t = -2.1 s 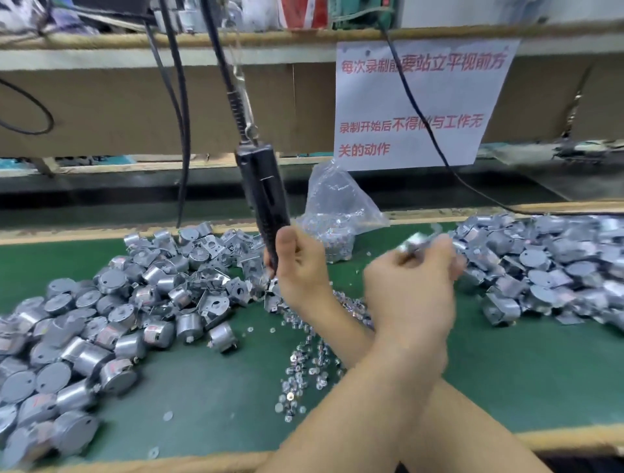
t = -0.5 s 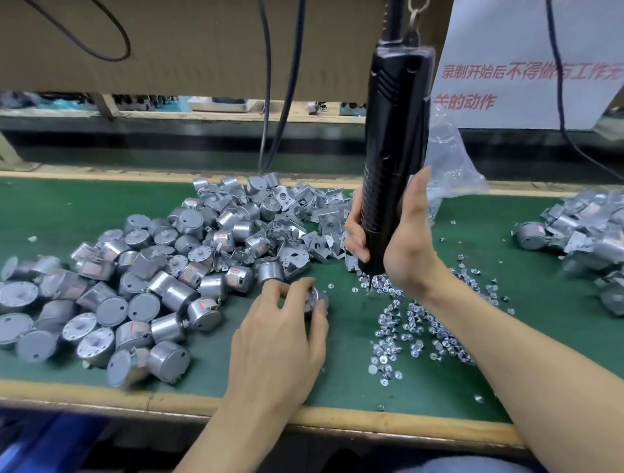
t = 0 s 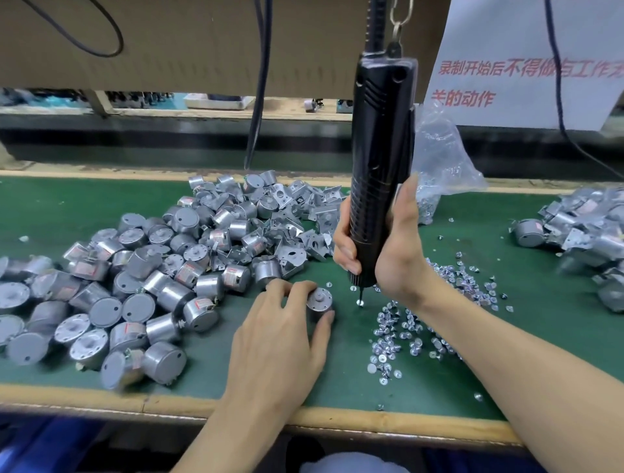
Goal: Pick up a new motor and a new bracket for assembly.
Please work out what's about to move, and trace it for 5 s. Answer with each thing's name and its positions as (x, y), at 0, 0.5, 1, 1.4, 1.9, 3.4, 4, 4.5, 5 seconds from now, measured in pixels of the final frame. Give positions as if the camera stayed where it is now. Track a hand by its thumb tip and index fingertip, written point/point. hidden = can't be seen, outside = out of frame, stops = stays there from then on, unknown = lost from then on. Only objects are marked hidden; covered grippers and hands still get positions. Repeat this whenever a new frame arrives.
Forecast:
black electric screwdriver: (378, 168) (405, 157) (371, 127) (374, 134) (370, 142) (366, 154) (366, 153) (373, 147) (398, 148)
silver cylindrical motor: (319, 302) (322, 308) (322, 313) stops
metal mounting bracket: (291, 258) (291, 258) (291, 258) (291, 258) (291, 255) (286, 318) (298, 295) (323, 303) (321, 304)
small silver screw: (360, 303) (354, 306) (358, 275) (352, 270) (343, 283) (342, 295) (342, 295) (345, 292) (334, 301)
left hand: (329, 312)/(314, 290) (336, 317)/(320, 297) (351, 317)/(316, 301) (279, 267)/(269, 258) (279, 260)/(267, 253) (269, 316)/(275, 316) (281, 308)/(283, 292) (309, 313)/(315, 302) (336, 333)/(323, 279)
right hand: (406, 169)/(340, 227) (432, 164)/(348, 226) (399, 121)/(336, 183) (400, 142)/(338, 190) (391, 157)/(327, 205) (387, 167)/(325, 213) (388, 163)/(324, 209) (393, 160)/(328, 206) (425, 166)/(335, 211)

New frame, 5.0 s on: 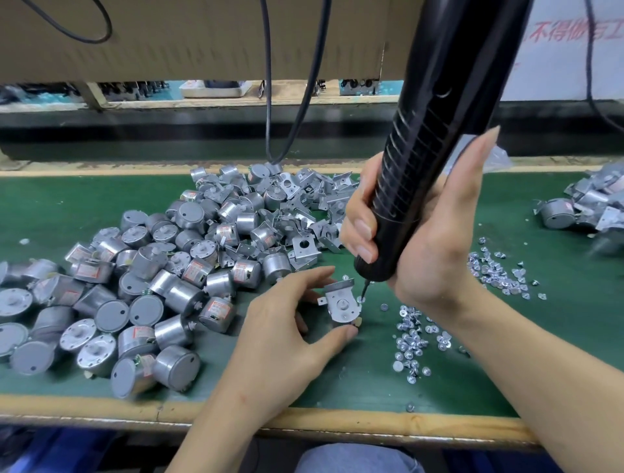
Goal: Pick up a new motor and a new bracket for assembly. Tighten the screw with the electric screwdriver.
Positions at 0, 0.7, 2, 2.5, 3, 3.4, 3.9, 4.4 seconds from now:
black electric screwdriver: (431, 122) (404, 139) hidden (400, 128) (396, 137) (398, 145) (405, 138) (406, 139)
small silver screw: (361, 299) (347, 311) hidden hidden hidden hidden hidden hidden
left hand: (358, 331)/(341, 273) (350, 326)/(344, 284) (349, 325)/(339, 305) (352, 320)/(342, 285) (352, 325)/(341, 293) (353, 326)/(342, 294) (357, 329)/(332, 290) (354, 329)/(346, 293)
right hand: (462, 142)/(358, 199) (431, 156)/(335, 215) unknown

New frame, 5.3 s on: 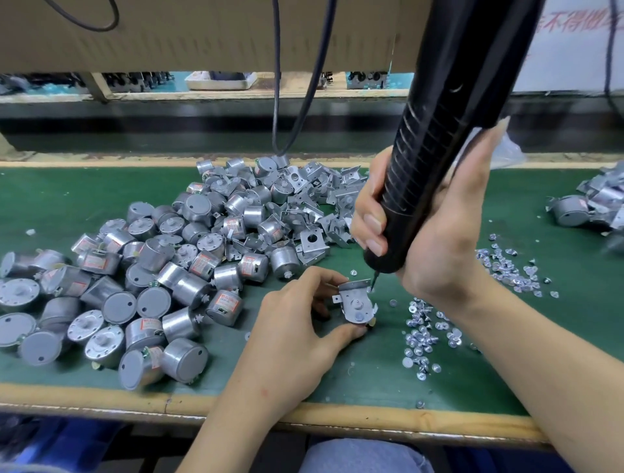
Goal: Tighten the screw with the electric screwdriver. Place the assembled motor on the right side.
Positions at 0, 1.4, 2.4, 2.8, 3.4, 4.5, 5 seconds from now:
black electric screwdriver: (441, 117) (390, 121) (463, 83) (432, 90) (391, 100) (400, 134) (401, 149)
silver cylindrical motor: (358, 311) (357, 309) (353, 295) (569, 174) (528, 166) stops
metal mounting bracket: (356, 301) (354, 300) (351, 286) (583, 163) (536, 172) stops
silver cylindrical motor: (285, 262) (285, 262) (285, 262) (285, 262) (285, 262) (341, 302) (337, 300)
left hand: (368, 330)/(351, 289) (368, 327)/(350, 288) (411, 311)/(390, 271) outside (476, 287)/(454, 311) (353, 307)/(338, 281) (358, 316)/(323, 294)
right hand: (468, 136)/(370, 197) (412, 138)/(337, 210) (504, 70)/(401, 145) unknown

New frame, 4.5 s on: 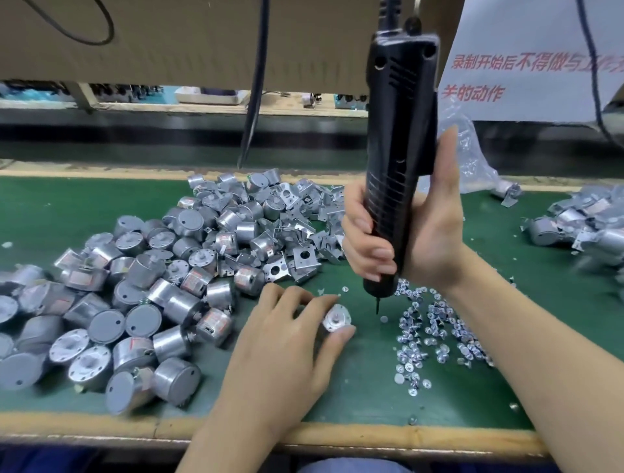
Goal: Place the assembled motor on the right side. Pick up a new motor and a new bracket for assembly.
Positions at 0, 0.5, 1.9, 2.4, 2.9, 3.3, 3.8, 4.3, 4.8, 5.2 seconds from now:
black electric screwdriver: (396, 164) (396, 177) (408, 163) (407, 163) (406, 162) (405, 162) (402, 164) (400, 164) (389, 161) (395, 146)
metal mounting bracket: (305, 258) (305, 258) (290, 282) (298, 292) (311, 344) (311, 344) (311, 344) (304, 367) (336, 307) (335, 307)
metal mounting bracket: (276, 269) (276, 269) (272, 286) (281, 285) (292, 283) stops
small silver screw: (383, 319) (385, 320) (380, 306) (371, 297) (372, 297) (371, 296) (371, 297) (371, 297) (366, 299) (363, 298)
left hand: (348, 324)/(332, 298) (352, 333)/(316, 311) (284, 286)/(280, 273) (297, 288)/(292, 284) (348, 332)/(332, 305) (335, 336)/(315, 288) (332, 332)/(325, 309) (304, 341)/(316, 332) (322, 303)/(318, 306) (346, 317)/(315, 289)
right hand: (444, 136)/(366, 227) (434, 143)/(373, 237) (451, 139)/(376, 222) (448, 148)/(366, 219) (445, 143)/(370, 220) (443, 144)/(371, 221) (441, 146)/(372, 223) (440, 144)/(363, 219) (433, 148)/(349, 214) (435, 140)/(344, 203)

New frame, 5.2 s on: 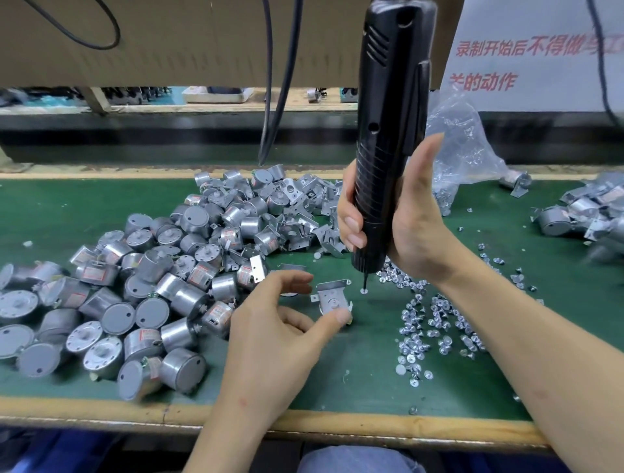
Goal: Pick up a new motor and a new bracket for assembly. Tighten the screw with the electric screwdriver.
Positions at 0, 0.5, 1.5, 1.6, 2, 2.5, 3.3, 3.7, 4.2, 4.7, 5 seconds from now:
black electric screwdriver: (387, 137) (385, 140) (365, 148) (365, 150) (360, 151) (359, 150) (415, 121) (405, 141) (377, 152) (377, 150) (383, 144)
small silver screw: (364, 291) (349, 304) (336, 315) (336, 316) (334, 319) (334, 318) hidden hidden hidden hidden hidden
left hand: (346, 309)/(316, 281) (346, 323)/(333, 287) (344, 324)/(335, 289) (349, 329)/(336, 289) (343, 321)/(336, 289) (344, 318)/(335, 286) (354, 320)/(333, 284) (343, 306)/(340, 297) (361, 321)/(340, 295) (352, 325)/(337, 295) (351, 324)/(338, 295)
right hand: (426, 128)/(340, 195) (432, 141)/(332, 191) (388, 159)/(312, 214) (389, 163)/(315, 218) (378, 169)/(307, 226) (371, 166)/(308, 232) (464, 122)/(369, 178) (447, 134)/(366, 191) (405, 155)/(337, 199) (404, 153)/(337, 197) (414, 145)/(340, 193)

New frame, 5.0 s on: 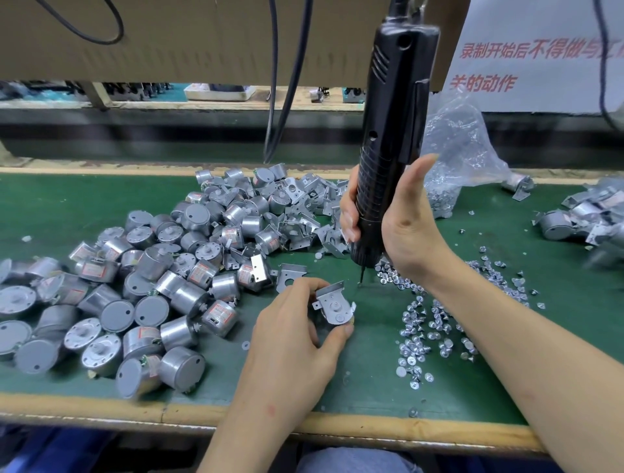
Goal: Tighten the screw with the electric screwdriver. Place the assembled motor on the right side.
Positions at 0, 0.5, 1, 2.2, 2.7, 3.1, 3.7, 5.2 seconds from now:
black electric screwdriver: (389, 144) (387, 149) (397, 125) (362, 132) (358, 135) (351, 135) (351, 137) (382, 115)
small silver screw: (361, 285) (359, 282) (357, 283) (337, 297) (337, 298) (337, 299) (338, 300) hidden
left hand: (352, 325)/(339, 296) (352, 324)/(339, 296) (351, 327)/(342, 293) (354, 325)/(345, 292) (351, 325)/(343, 291) (356, 327)/(342, 291) (356, 328)/(345, 292) (328, 293)/(324, 278)
right hand: (421, 146)/(345, 194) (415, 149)/(344, 196) (427, 122)/(342, 170) (378, 144)/(315, 196) (376, 147)/(315, 203) (368, 149)/(310, 209) (366, 147)/(314, 212) (379, 123)/(348, 140)

